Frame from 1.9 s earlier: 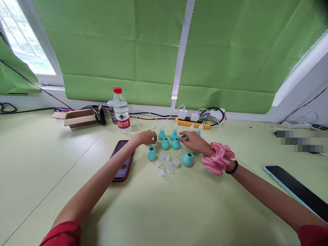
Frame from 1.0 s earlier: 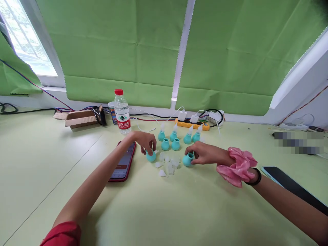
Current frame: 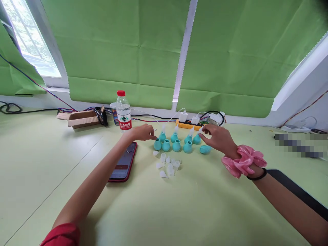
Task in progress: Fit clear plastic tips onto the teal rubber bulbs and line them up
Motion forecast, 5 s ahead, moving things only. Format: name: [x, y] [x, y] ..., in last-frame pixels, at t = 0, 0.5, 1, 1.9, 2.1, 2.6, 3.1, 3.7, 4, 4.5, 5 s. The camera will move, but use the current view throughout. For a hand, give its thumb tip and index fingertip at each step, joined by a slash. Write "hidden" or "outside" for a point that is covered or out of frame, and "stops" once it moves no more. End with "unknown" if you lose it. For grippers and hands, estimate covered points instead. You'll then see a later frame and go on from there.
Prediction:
teal rubber bulb: [205, 150] [207, 151] [194, 167] [187, 169] [186, 169] [184, 172] [185, 176] [183, 177] stops
clear plastic tip: hidden hidden [185, 152] [174, 166] [172, 165] [171, 168] [172, 170] [170, 171] hidden hidden hidden
left hand: [158, 139]/[154, 140] [168, 162]/[165, 160] [170, 172]/[176, 168] [167, 167]/[168, 156] [166, 168]/[172, 158] [169, 169]/[175, 164] [170, 169]/[172, 170] [167, 170]/[167, 173] [168, 172]/[165, 175] [170, 170]/[172, 167] [170, 169]/[171, 171]
right hand: [200, 134]/[201, 131] [202, 149]/[204, 150] [190, 171]/[193, 162] [179, 173]/[177, 165] [178, 172]/[176, 165] [179, 174]/[175, 167] [184, 175]/[174, 171] [180, 175]/[175, 175] [180, 176]/[175, 178] [182, 178]/[174, 174] [180, 178]/[175, 174]

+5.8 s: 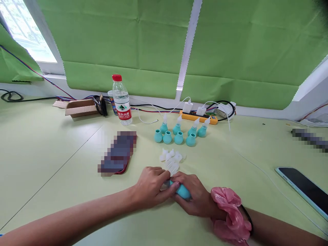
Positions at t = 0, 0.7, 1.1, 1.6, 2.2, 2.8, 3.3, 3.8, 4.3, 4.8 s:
teal rubber bulb: [181, 191] [194, 163] [202, 148] [204, 141] stops
teal rubber bulb: [192, 131] [192, 131] [192, 131] [192, 131] [192, 131] [192, 128] [168, 189] [168, 191] [167, 182] [169, 185]
clear plastic tip: [196, 123] [196, 123] [196, 123] [196, 123] [197, 122] [219, 121] [181, 177] [175, 178] [171, 163] [170, 163]
left hand: [176, 182]/[166, 186] [166, 163]/[167, 158] [171, 176]/[180, 163] [171, 173]/[173, 154] [167, 182]/[177, 158] [166, 175]/[171, 153] [176, 189]/[174, 190] [178, 187]/[175, 184] [173, 169]/[175, 168] [174, 172]/[171, 169]
right hand: [173, 192]/[170, 186] [188, 168]/[187, 160] [199, 146]/[201, 143] [202, 138]/[205, 130] [193, 124]/[197, 124] [204, 122]/[204, 127] [182, 158]/[190, 176] [182, 152]/[193, 166] [180, 162]/[176, 157] [177, 168]/[173, 166]

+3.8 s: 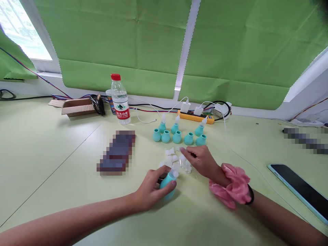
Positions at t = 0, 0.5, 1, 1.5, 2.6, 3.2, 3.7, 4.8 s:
teal rubber bulb: [168, 187] [166, 178] [169, 181] [168, 181] [168, 181] [168, 182] [168, 180] [163, 176]
clear plastic tip: [174, 174] [170, 160] stops
left hand: [177, 183]/[174, 181] [172, 166]/[173, 165] [173, 169]/[170, 166] [172, 168]/[169, 166] [172, 170]/[168, 160] [173, 174]/[170, 158] [172, 172]/[169, 158] [171, 168]/[170, 167]
right hand: [180, 149]/[191, 163] [178, 159]/[175, 154] [176, 165]/[172, 164] [174, 165]/[172, 166] [175, 163]/[168, 162] [177, 167]/[173, 169] [176, 166]/[172, 165] [181, 157]/[182, 160]

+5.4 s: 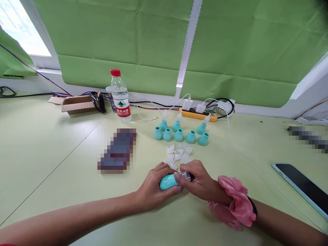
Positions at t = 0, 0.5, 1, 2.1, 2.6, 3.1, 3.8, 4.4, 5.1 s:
teal rubber bulb: [169, 182] [174, 193] [169, 180] [222, 139] [216, 140] stops
teal rubber bulb: [201, 128] [201, 128] [201, 128] [201, 128] [203, 127] [222, 120] [189, 191] stops
clear plastic tip: [187, 176] [186, 182] [181, 156] hidden hidden hidden hidden hidden hidden
clear plastic tip: [207, 120] [207, 120] [207, 120] [207, 120] [210, 118] [253, 106] [178, 164] [177, 164] [179, 163]
left hand: [182, 188]/[180, 182] [183, 200]/[184, 193] [176, 179]/[179, 176] [173, 186]/[184, 184] [167, 187]/[187, 172] [172, 180]/[177, 169] [177, 174]/[177, 172] [176, 176]/[179, 177] [177, 174]/[179, 174]
right hand: [175, 176]/[190, 183] [178, 167]/[189, 181] [177, 155]/[183, 152] [218, 134]/[227, 139] [202, 125]/[208, 120] [234, 112]/[227, 108] [180, 163]/[173, 177] [178, 167]/[169, 175] [180, 167]/[174, 178]

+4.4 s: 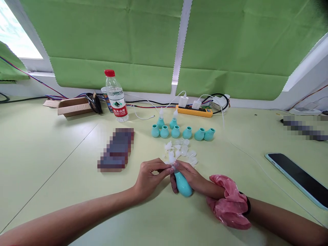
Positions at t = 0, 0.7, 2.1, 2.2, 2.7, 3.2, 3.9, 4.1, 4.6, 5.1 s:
teal rubber bulb: [183, 184] [183, 184] [181, 186] [181, 185] [187, 182] [187, 183] [181, 187] [180, 188] [184, 194] [182, 188]
clear plastic tip: [172, 159] [174, 157] [175, 159] [175, 159] [175, 157] [178, 158] [167, 175] [165, 176] [161, 162] [165, 161]
left hand: [173, 170]/[176, 171] [173, 168]/[175, 168] [171, 171]/[176, 172] [171, 171]/[174, 173] [167, 167]/[169, 171] [165, 159]/[166, 161] [177, 180]/[164, 184] [177, 175]/[166, 187] [168, 163]/[160, 169] [166, 163]/[161, 162]
right hand: [174, 162]/[166, 170] [175, 161]/[171, 172] [175, 164]/[168, 168] [175, 164]/[168, 168] [178, 156]/[178, 172] [177, 164]/[176, 173] [170, 189]/[174, 192] [170, 192]/[173, 195] [174, 196]/[179, 197] [172, 180]/[164, 174]

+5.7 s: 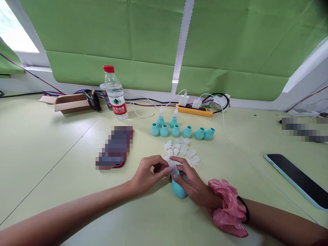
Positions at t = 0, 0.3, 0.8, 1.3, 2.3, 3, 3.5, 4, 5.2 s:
teal rubber bulb: [179, 187] [178, 190] [177, 185] [178, 186] [195, 156] [203, 141] [202, 140] hidden [200, 139]
teal rubber bulb: [173, 122] [173, 122] [173, 122] [173, 122] [173, 122] [173, 122] [173, 122] [172, 123] [178, 188]
clear plastic tip: [176, 112] [176, 112] [176, 112] [176, 112] [176, 112] [176, 112] [176, 112] [175, 113] [169, 165]
left hand: [172, 169]/[169, 170] [175, 174]/[167, 178] [175, 175]/[161, 183] [174, 169]/[164, 182] [161, 142]/[162, 150] [169, 162]/[173, 153] [167, 162]/[174, 152] [171, 176]/[183, 157] [173, 167]/[175, 171]
right hand: [174, 174]/[170, 158] [170, 186]/[168, 163] [169, 188]/[170, 188] [169, 190]/[170, 188] [191, 158]/[189, 151] [202, 140]/[203, 134] [202, 139]/[206, 132] [172, 110]/[176, 115] [166, 185]/[174, 187]

